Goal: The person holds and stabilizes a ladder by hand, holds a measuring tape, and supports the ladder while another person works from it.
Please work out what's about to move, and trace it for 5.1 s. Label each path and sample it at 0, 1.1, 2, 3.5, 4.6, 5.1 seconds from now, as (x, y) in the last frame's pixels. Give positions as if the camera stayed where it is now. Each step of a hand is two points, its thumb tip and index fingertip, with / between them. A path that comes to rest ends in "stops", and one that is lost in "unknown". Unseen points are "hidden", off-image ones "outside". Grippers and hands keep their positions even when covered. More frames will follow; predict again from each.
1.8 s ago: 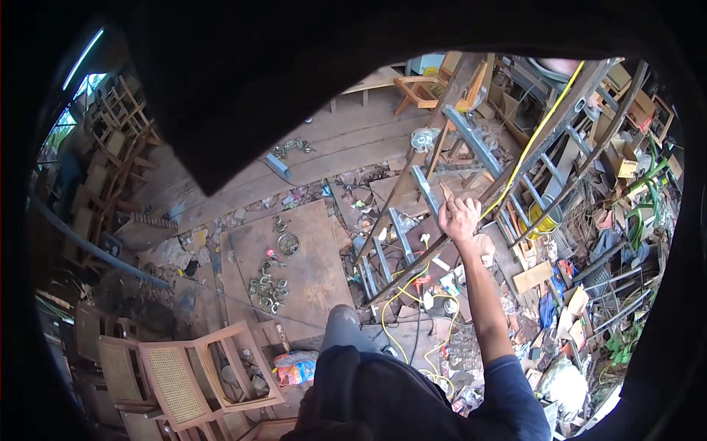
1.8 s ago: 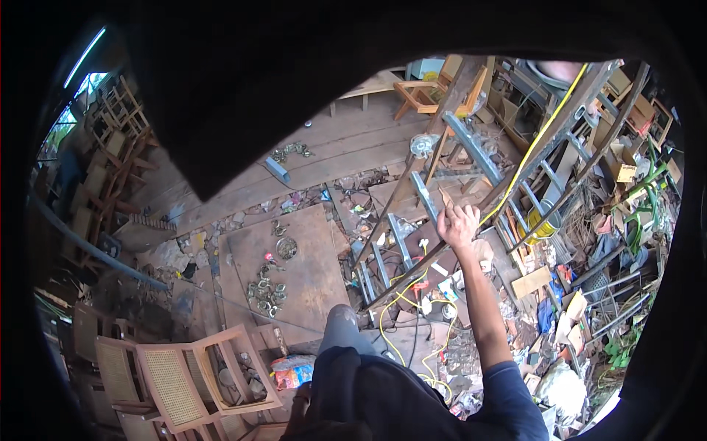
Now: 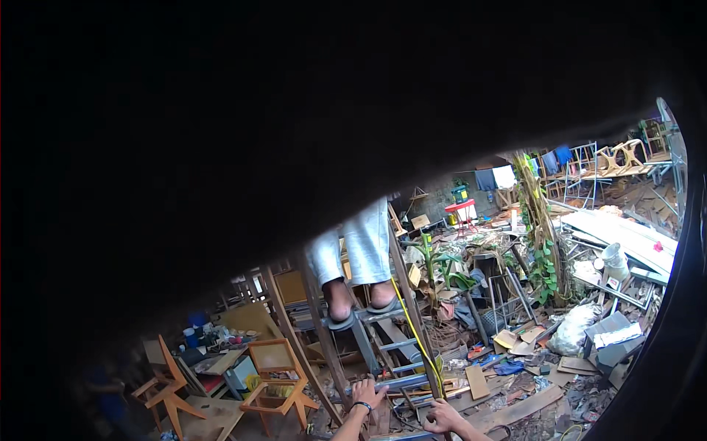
right hand: (425, 427)/(435, 422) (442, 398)/(447, 397) (433, 393)/(442, 391) (431, 394)/(438, 392) stops

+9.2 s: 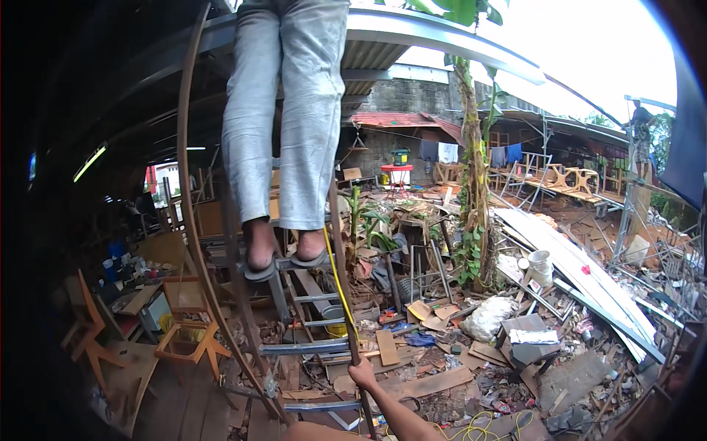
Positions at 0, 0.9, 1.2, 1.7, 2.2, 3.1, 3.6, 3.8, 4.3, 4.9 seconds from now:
right hand: (357, 365)/(360, 360) (343, 364)/(349, 355) (352, 365)/(356, 357) (350, 365)/(354, 356) (357, 362)/(365, 355) outside unknown

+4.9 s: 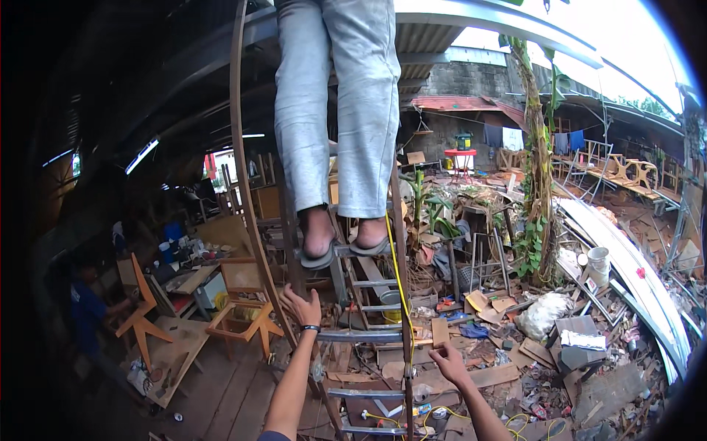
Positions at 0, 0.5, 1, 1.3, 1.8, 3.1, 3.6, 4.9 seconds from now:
left hand: (314, 291)/(298, 285) (308, 296)/(289, 290) (297, 289)/(290, 286) (301, 291)/(302, 293) (299, 290)/(299, 296) (302, 292)/(304, 298) (304, 292)/(305, 296) (310, 295)/(310, 298)
right hand: (433, 355)/(439, 350) (398, 301)/(403, 293) (396, 298)/(404, 285) (399, 300)/(409, 288) (401, 298)/(408, 291) stops

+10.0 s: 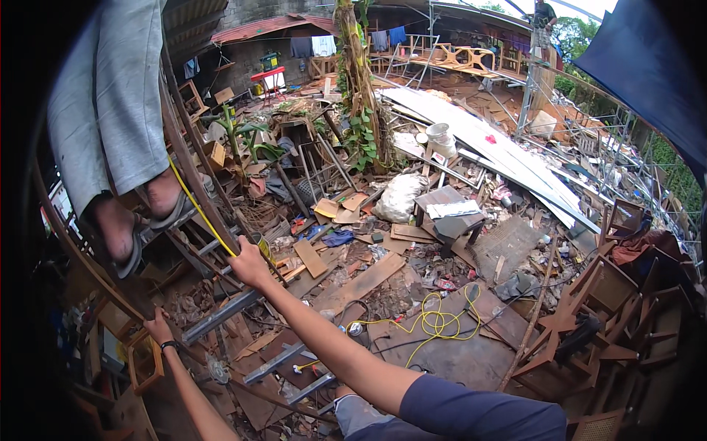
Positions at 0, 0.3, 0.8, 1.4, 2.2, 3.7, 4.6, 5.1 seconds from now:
right hand: (231, 260)/(234, 255) (232, 262)/(235, 253) (231, 260)/(240, 239) (234, 260)/(236, 253) (230, 261)/(238, 243) (230, 261)/(239, 241) (229, 261)/(239, 242) (229, 262)/(237, 247)

